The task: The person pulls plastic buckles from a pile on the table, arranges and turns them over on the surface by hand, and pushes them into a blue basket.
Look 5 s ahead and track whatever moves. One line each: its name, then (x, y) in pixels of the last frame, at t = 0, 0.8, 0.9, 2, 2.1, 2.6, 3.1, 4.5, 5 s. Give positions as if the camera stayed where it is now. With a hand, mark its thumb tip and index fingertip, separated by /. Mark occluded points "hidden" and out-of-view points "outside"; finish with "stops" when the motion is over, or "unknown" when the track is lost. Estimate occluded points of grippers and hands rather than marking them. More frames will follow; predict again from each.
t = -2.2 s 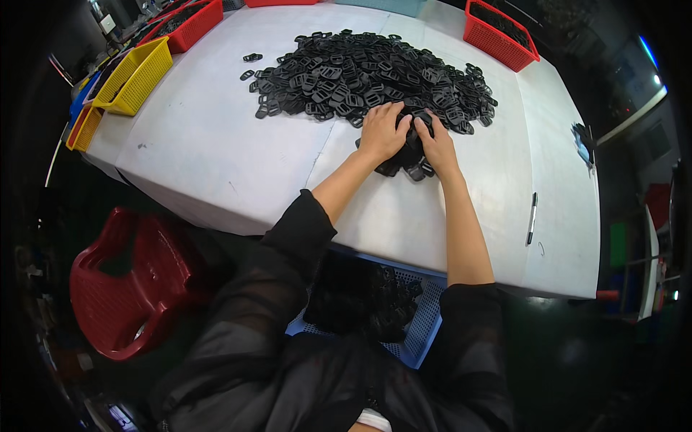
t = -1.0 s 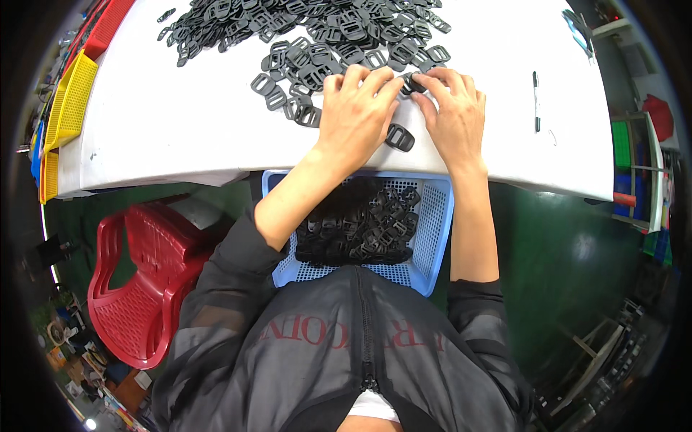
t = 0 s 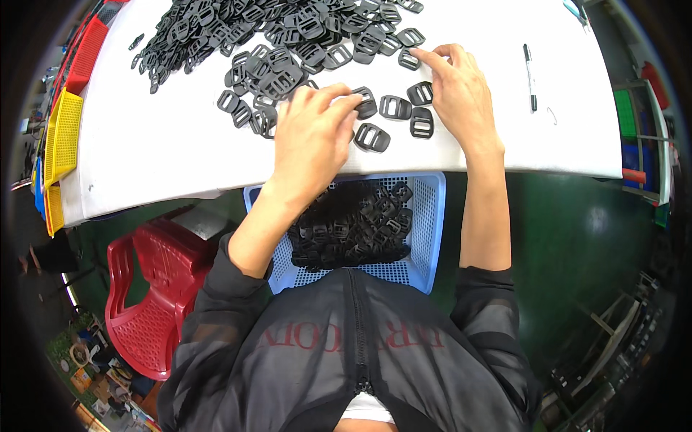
black plastic buckle: hidden (261, 136) (259, 136) (291, 147) (291, 147) (291, 147) hidden hidden hidden
black plastic buckle: hidden (301, 97) (301, 97) (301, 97) (301, 97) (342, 120) hidden hidden hidden
black plastic buckle: hidden hidden hidden (330, 103) (336, 103) (308, 106) hidden hidden hidden
black plastic buckle: hidden hidden hidden hidden hidden (271, 124) (273, 124) (263, 144) (263, 144)
left hand: (348, 116)/(357, 97) (263, 136)/(268, 117) (257, 136)/(262, 117) (322, 105)/(315, 97) (327, 101)/(319, 96) (262, 100)/(252, 97) (272, 105)/(264, 90) (243, 124)/(242, 109) (227, 116)/(230, 93)
right hand: (438, 73)/(416, 56) (342, 192)/(342, 158) (342, 205)/(342, 173) (350, 84)/(334, 61) (362, 89)/(346, 68) (338, 122)/(328, 98) (319, 146)/(310, 135) (266, 86)/(270, 75) (333, 87)/(291, 67)

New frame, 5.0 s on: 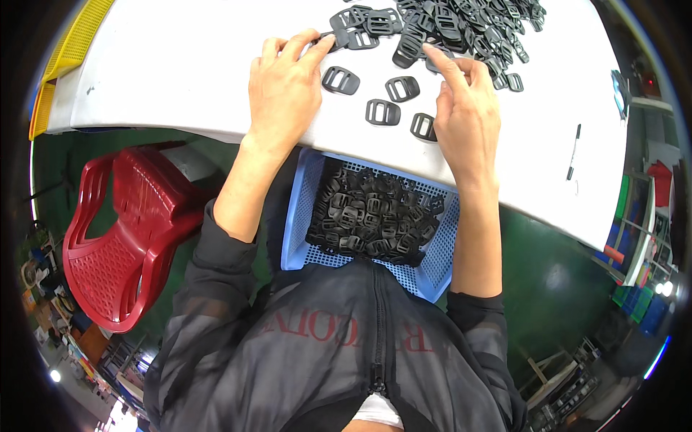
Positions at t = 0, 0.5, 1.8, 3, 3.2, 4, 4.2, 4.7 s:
black plastic buckle: (324, 41) (348, 72) hidden hidden hidden hidden hidden hidden
black plastic buckle: hidden hidden hidden (416, 129) (423, 130) (437, 134) stops
black plastic buckle: hidden hidden hidden (417, 92) (417, 92) (416, 115) stops
black plastic buckle: hidden hidden hidden (445, 118) (447, 114) (470, 130) stops
black plastic buckle: hidden hidden hidden (445, 91) (445, 91) (464, 111) stops
left hand: (315, 60)/(333, 38) (326, 92)/(340, 72) (360, 126)/(388, 118) (378, 140)/(391, 119) (409, 150)/(423, 129) (392, 128)/(408, 105) (352, 82)/(370, 61) (347, 75)/(355, 57)
right hand: (445, 90)/(423, 52) (429, 90)/(405, 62) (440, 168)/(414, 157) (451, 159)/(463, 140) (445, 131)/(452, 116) (470, 112)/(471, 99) (455, 106)/(440, 77) (460, 93)/(438, 62)

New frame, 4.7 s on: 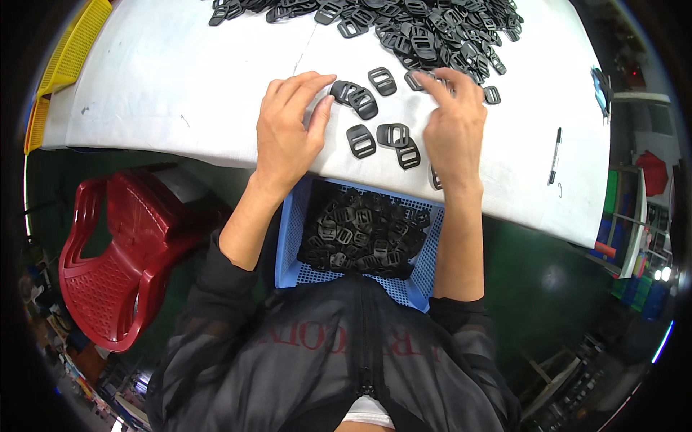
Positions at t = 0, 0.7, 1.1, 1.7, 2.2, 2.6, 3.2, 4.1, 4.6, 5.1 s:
black plastic buckle: (361, 140) (361, 140) (361, 140) (361, 140) (361, 140) (367, 153) hidden hidden hidden hidden
black plastic buckle: (393, 135) (393, 135) (393, 135) (405, 119) (403, 128) (400, 128) hidden hidden hidden hidden
black plastic buckle: (362, 103) (362, 105) (368, 125) (364, 124) (364, 124) hidden hidden hidden hidden hidden
black plastic buckle: hidden hidden hidden hidden hidden hidden hidden (407, 115) (390, 148) (390, 148)
black plastic buckle: hidden hidden hidden hidden hidden hidden hidden (390, 73) (390, 73) (383, 101)
left hand: (328, 101)/(335, 82) (332, 106)/(344, 89) (350, 120)/(352, 112) (343, 112)/(344, 106) (338, 107)/(343, 91) (389, 116)/(395, 75) (403, 97)/(419, 76) (387, 117)/(401, 96) (375, 107)/(386, 92) (372, 95)/(384, 84)
right hand: (436, 110)/(414, 81) (433, 90)/(437, 78) (435, 93)/(438, 78) (419, 122)/(413, 111) (474, 136)/(458, 105) (415, 123)/(431, 92) (452, 133)/(450, 103) (425, 137)/(431, 117) (448, 151)/(460, 132) (418, 113)/(419, 83)

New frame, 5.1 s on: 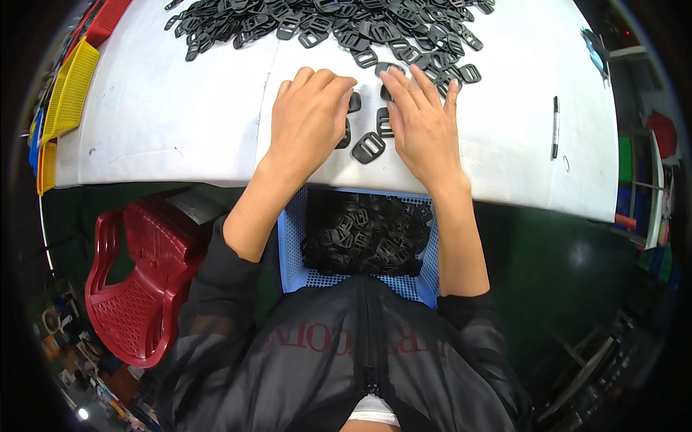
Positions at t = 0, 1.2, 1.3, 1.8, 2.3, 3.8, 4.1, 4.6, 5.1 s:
black plastic buckle: hidden hidden hidden (347, 106) (340, 144) (340, 144) (344, 145) (349, 150) (348, 149)
black plastic buckle: hidden hidden hidden (342, 85) (344, 89) (344, 112) stops
black plastic buckle: hidden hidden hidden (394, 100) (391, 101) (388, 155) stops
black plastic buckle: hidden hidden hidden hidden hidden (434, 126) (436, 131) (440, 140) (428, 161)
left hand: (340, 98)/(350, 84) (354, 164)/(377, 144) (378, 115)/(398, 94) (357, 125)/(371, 105) (340, 105)/(346, 86) (342, 73)/(350, 64) (329, 143)/(340, 121) (335, 137)/(345, 120) (312, 113)/(325, 98)
right hand: (390, 106)/(384, 76) (423, 174)/(412, 151) (453, 110)/(447, 89) (411, 105)/(407, 83) (389, 117)/(392, 99) (430, 132)/(436, 118) (423, 148)/(429, 127) (435, 155)/(442, 132) (466, 118)/(472, 97)

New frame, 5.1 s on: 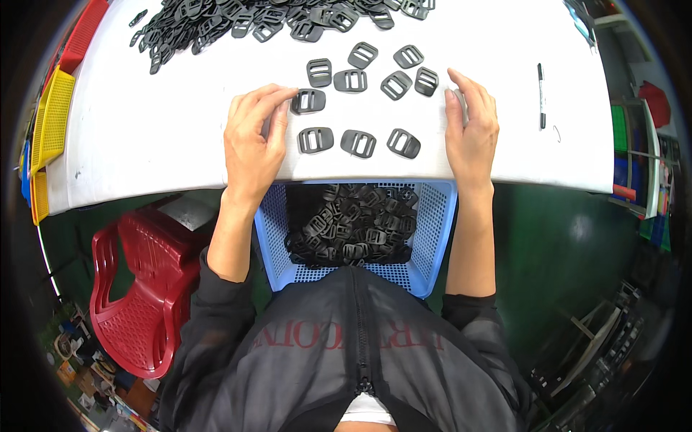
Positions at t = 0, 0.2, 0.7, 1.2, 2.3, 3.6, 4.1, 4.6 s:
black plastic buckle: (426, 81) (429, 82) (425, 104) (370, 166) (256, 202) (420, 115) hidden hidden
left hand: (280, 105)/(292, 89) (281, 107)/(291, 91) (297, 122)/(307, 96) (368, 130)/(382, 137) (182, 129)/(204, 89) (231, 101)/(279, 90) (335, 127)/(341, 112) (285, 37)/(268, 19)
right hand: (446, 95)/(450, 72) (433, 83)/(435, 61) (430, 106)/(433, 99) (379, 150)/(385, 140) (303, 208)/(266, 190) (421, 102)/(422, 93) (367, 121)/(362, 100) (439, 11)/outside

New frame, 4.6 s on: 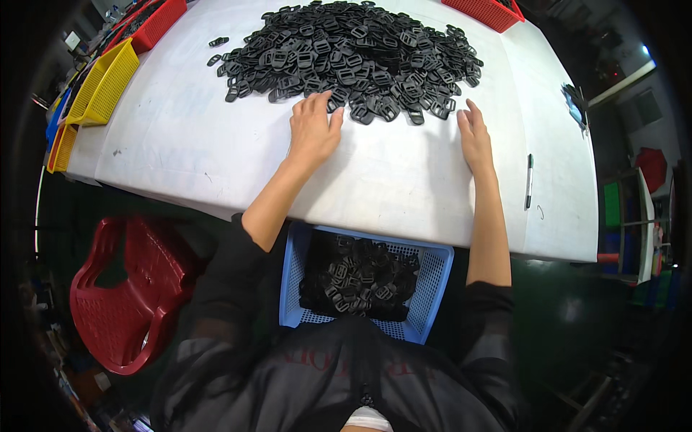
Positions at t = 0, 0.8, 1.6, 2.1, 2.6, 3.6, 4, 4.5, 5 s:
black plastic buckle: hidden (385, 182) (379, 195) (336, 197) (311, 192) (311, 192) hidden hidden hidden
black plastic buckle: hidden hidden (361, 172) (352, 179) (335, 173) (335, 188) hidden hidden hidden
left hand: (340, 113)/(329, 94) (355, 193)/(371, 169) (380, 192)/(382, 183) (336, 204)/(334, 181) (304, 175)/(304, 164) (311, 192)/(331, 176) (355, 170)/(366, 145) (391, 253)/(402, 240) (400, 200)/(412, 182)
right hand: (455, 111)/(464, 100) (418, 190)/(420, 168) (405, 191)/(407, 180) (363, 193)/(362, 177) (339, 177)/(341, 167) (385, 201)/(364, 176) (419, 199)/(399, 173) (470, 236)/(458, 204) (448, 204)/(435, 178)

